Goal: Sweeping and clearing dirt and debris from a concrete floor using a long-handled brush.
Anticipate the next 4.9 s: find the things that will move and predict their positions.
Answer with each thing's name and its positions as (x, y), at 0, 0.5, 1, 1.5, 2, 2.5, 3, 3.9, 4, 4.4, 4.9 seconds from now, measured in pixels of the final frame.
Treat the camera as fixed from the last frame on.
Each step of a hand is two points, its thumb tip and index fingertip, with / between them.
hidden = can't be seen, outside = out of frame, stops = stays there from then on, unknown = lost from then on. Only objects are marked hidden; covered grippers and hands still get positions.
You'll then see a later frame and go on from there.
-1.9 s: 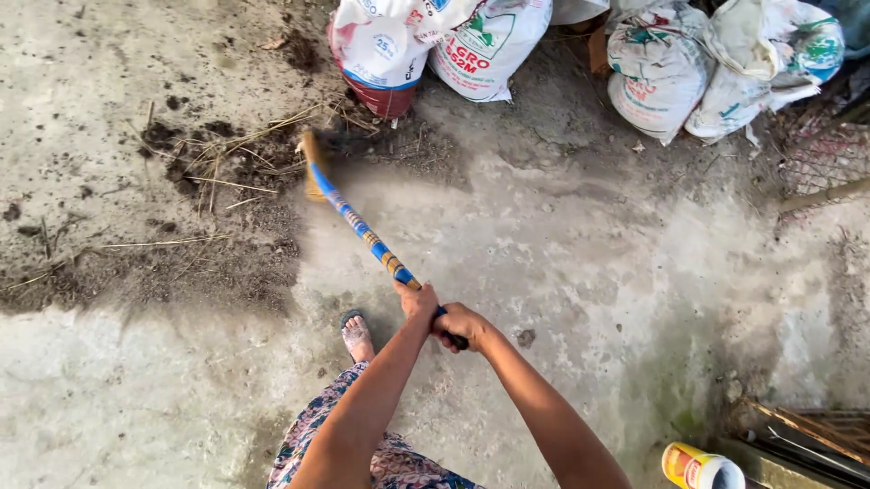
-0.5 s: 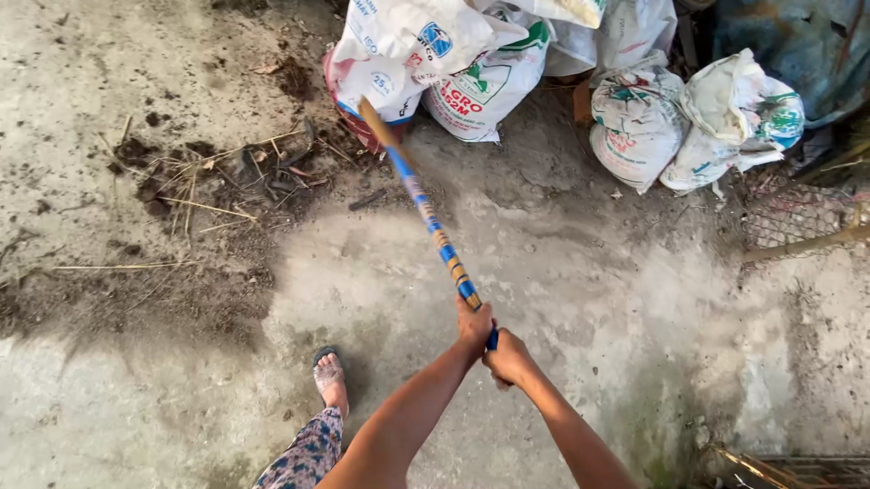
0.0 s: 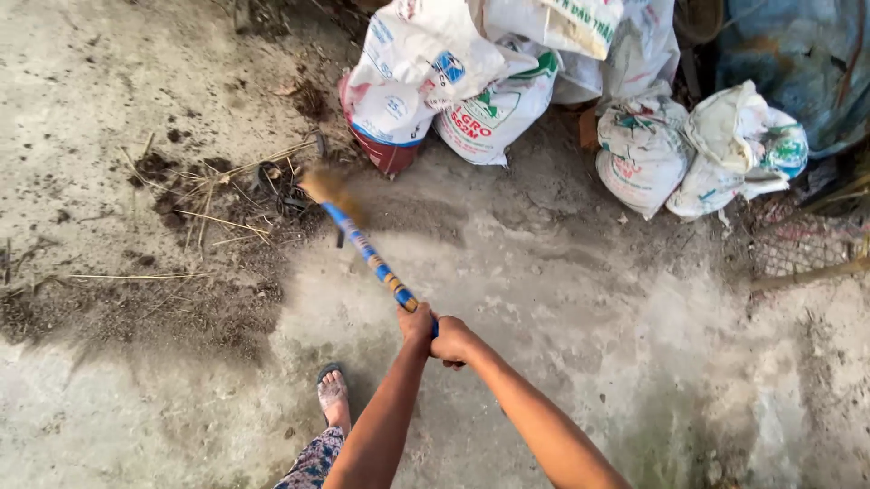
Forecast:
blue-handled straw broom: (364, 249) (454, 251) (404, 260) (362, 310) (320, 250) (334, 277) (368, 216) (294, 168) (315, 152) (299, 135) (346, 183)
left hand: (428, 299)/(411, 300) (517, 347)/(487, 332) (444, 314)/(434, 314) (411, 384)/(409, 389) (363, 290)/(365, 301) (377, 324)/(377, 336) (394, 256)/(392, 262) (375, 245)/(372, 246) (378, 232)/(377, 232) (364, 187)/(369, 193) (386, 226)/(389, 231)
right hand: (429, 346)/(427, 332) (514, 399)/(517, 388) (437, 360)/(440, 353) (394, 456)/(403, 462) (352, 347)/(360, 351) (365, 387)/(372, 391) (369, 292)/(373, 296) (377, 286)/(384, 281) (375, 272)/(379, 269) (353, 206)/(350, 212) (379, 254)/(382, 257)

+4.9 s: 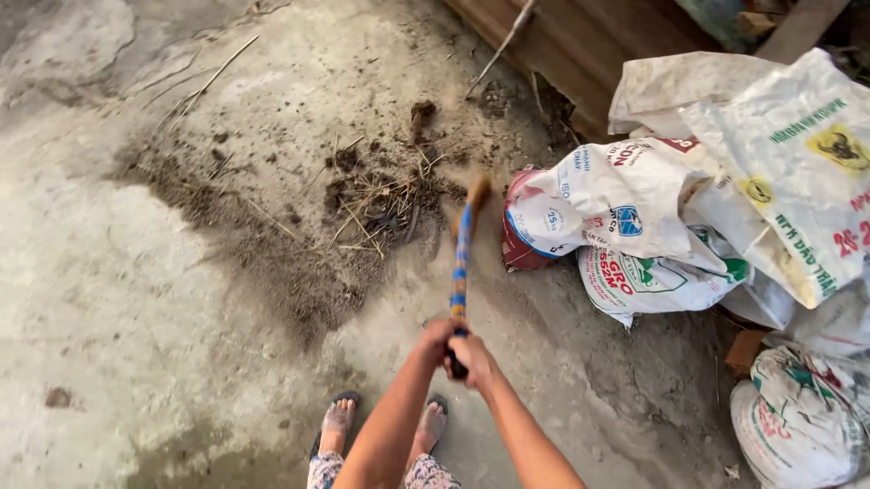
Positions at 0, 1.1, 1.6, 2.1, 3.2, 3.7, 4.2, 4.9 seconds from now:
blue-handled straw broom: (461, 265) (434, 354) outside outside outside outside outside (382, 448)
left hand: (469, 320)/(469, 326) (505, 472)/(497, 468) outside outside outside outside outside (447, 472)/(444, 473)
right hand: (447, 342)/(447, 346) outside outside outside outside outside outside outside

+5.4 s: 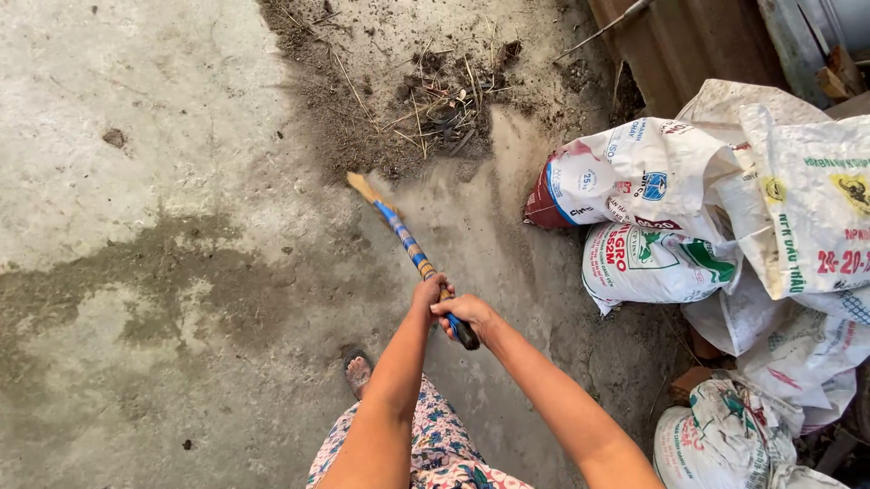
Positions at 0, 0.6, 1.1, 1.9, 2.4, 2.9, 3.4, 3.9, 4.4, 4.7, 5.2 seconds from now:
blue-handled straw broom: (409, 246) (417, 243) (418, 218) (411, 225) (365, 203) (374, 189) (361, 203) (353, 190) (358, 157) (361, 156) (314, 132)
left hand: (443, 271)/(444, 276) (459, 274)/(462, 283) (460, 271)/(461, 284) (456, 253)/(458, 265) (413, 237)/(387, 226) (402, 226)/(392, 218) (397, 225)/(387, 223) (407, 219)/(393, 215) (403, 217)/(392, 212) (404, 196)/(397, 198) (371, 180)/(357, 179)
right hand: (432, 306)/(438, 312) (444, 304)/(450, 307) (444, 310)/(449, 311) (435, 279)/(440, 284) (407, 284)/(413, 286) (388, 276)/(390, 277) (394, 254)/(400, 258) (399, 249)/(405, 253) (381, 254)/(386, 255) (380, 213)/(385, 218) (351, 210)/(355, 215)

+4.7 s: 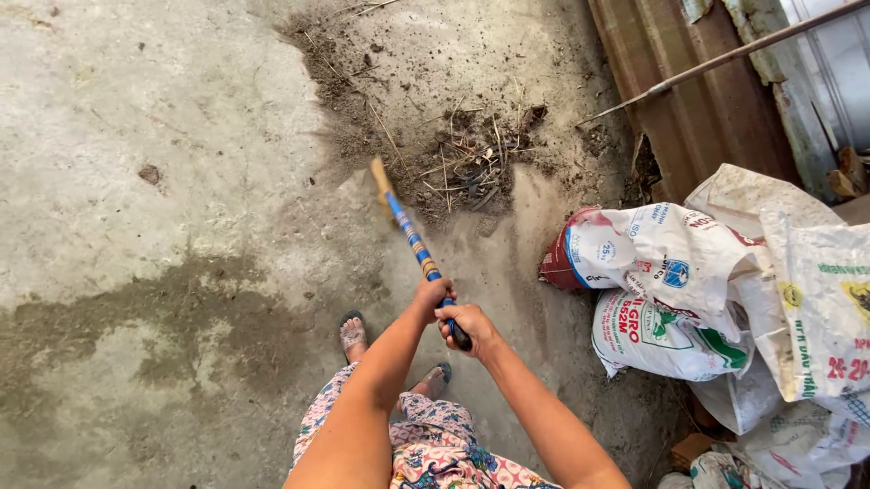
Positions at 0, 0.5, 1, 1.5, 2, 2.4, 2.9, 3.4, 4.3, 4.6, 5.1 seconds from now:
blue-handled straw broom: (417, 246) (380, 226) (403, 225) (429, 226) (434, 260) (467, 238) (480, 249) (462, 249) (432, 223) (443, 212) (428, 203)
left hand: (450, 281)/(443, 280) (425, 270)/(409, 264) (432, 278)/(419, 268) (456, 274)/(444, 263) (477, 301)/(461, 296) (489, 294)/(475, 286) (510, 284)/(506, 286) (498, 295)/(483, 291) (462, 264)/(461, 273) (458, 272)/(452, 268) (449, 250)/(443, 255)
right hand: (437, 311)/(441, 316) (413, 310)/(416, 315) (409, 312)/(413, 318) (433, 289)/(437, 293) (465, 331)/(470, 339) (468, 325)/(472, 333) (497, 299)/(501, 306) (486, 321)/(487, 327) (447, 282)/(450, 285) (428, 298)/(431, 300) (426, 258)/(430, 264)

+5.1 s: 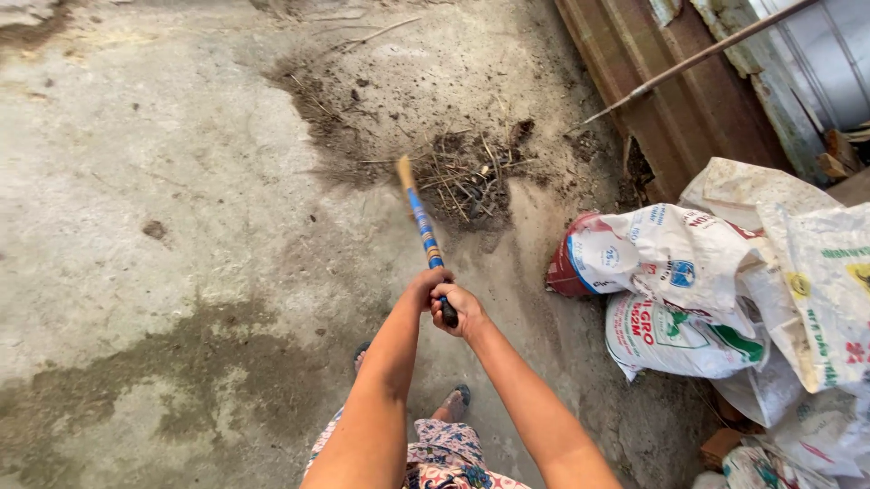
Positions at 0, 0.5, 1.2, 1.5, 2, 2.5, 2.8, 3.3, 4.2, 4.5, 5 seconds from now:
blue-handled straw broom: (427, 236) (406, 255) (357, 264) (392, 239) (397, 220) (378, 229) (407, 228) (411, 239) (411, 206) (441, 196) (437, 198)
left hand: (453, 278)/(447, 284) (446, 297)/(442, 301) (412, 299)/(396, 300) (421, 287)/(417, 289) (432, 253)/(428, 258) (420, 263)/(406, 259) (433, 268)/(425, 263) (450, 278)/(445, 279) (443, 248)/(432, 246) (461, 250)/(449, 242) (456, 243)/(447, 240)
right hand: (431, 292)/(436, 297) (428, 312)/(432, 316) (404, 325)/(410, 327) (398, 314)/(402, 315) (412, 269)/(418, 274) (417, 302)/(421, 304) (412, 297)/(415, 299) (439, 298)/(443, 302) (428, 262)/(432, 264) (438, 274)/(442, 277) (437, 258)/(438, 261)

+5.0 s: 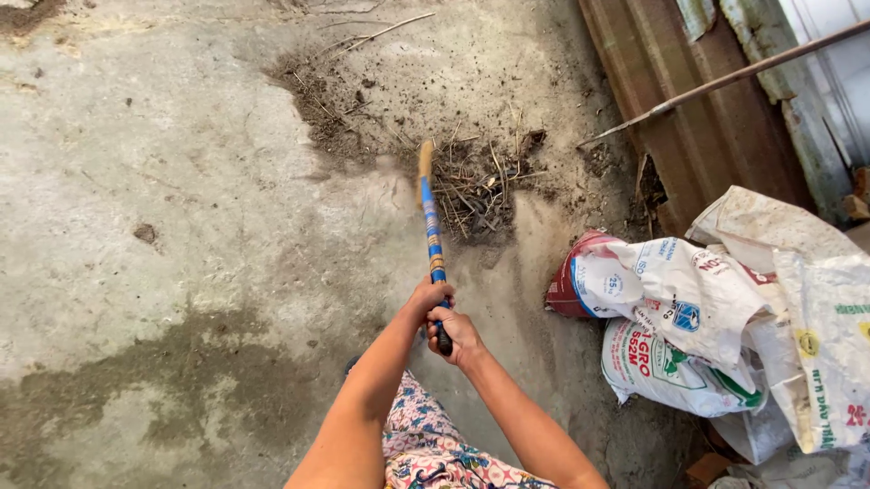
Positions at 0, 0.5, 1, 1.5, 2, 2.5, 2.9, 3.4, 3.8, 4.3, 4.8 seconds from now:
blue-handled straw broom: (434, 242) (413, 238) (391, 217) (415, 212) (423, 219) (392, 200) (414, 155) (309, 182) (361, 152) (373, 166) (381, 186)
left hand: (452, 288)/(443, 282) (444, 281)/(428, 272) (426, 280)/(408, 266) (441, 257)/(427, 249) (453, 263)/(441, 259) (425, 252)/(411, 243) (420, 220)/(413, 208) (361, 225)/(337, 220) (384, 213)/(375, 202) (401, 228)/(392, 226) (414, 235)/(401, 230)
right hand: (428, 313)/(430, 317) (428, 307)/(430, 310) (409, 316)/(413, 318) (424, 284)/(426, 287) (438, 280)/(441, 282) (400, 270)/(404, 272) (377, 232)/(378, 236) (339, 241)/(344, 247) (344, 233)/(344, 237) (370, 229)/(372, 233) (382, 245)/(385, 247)

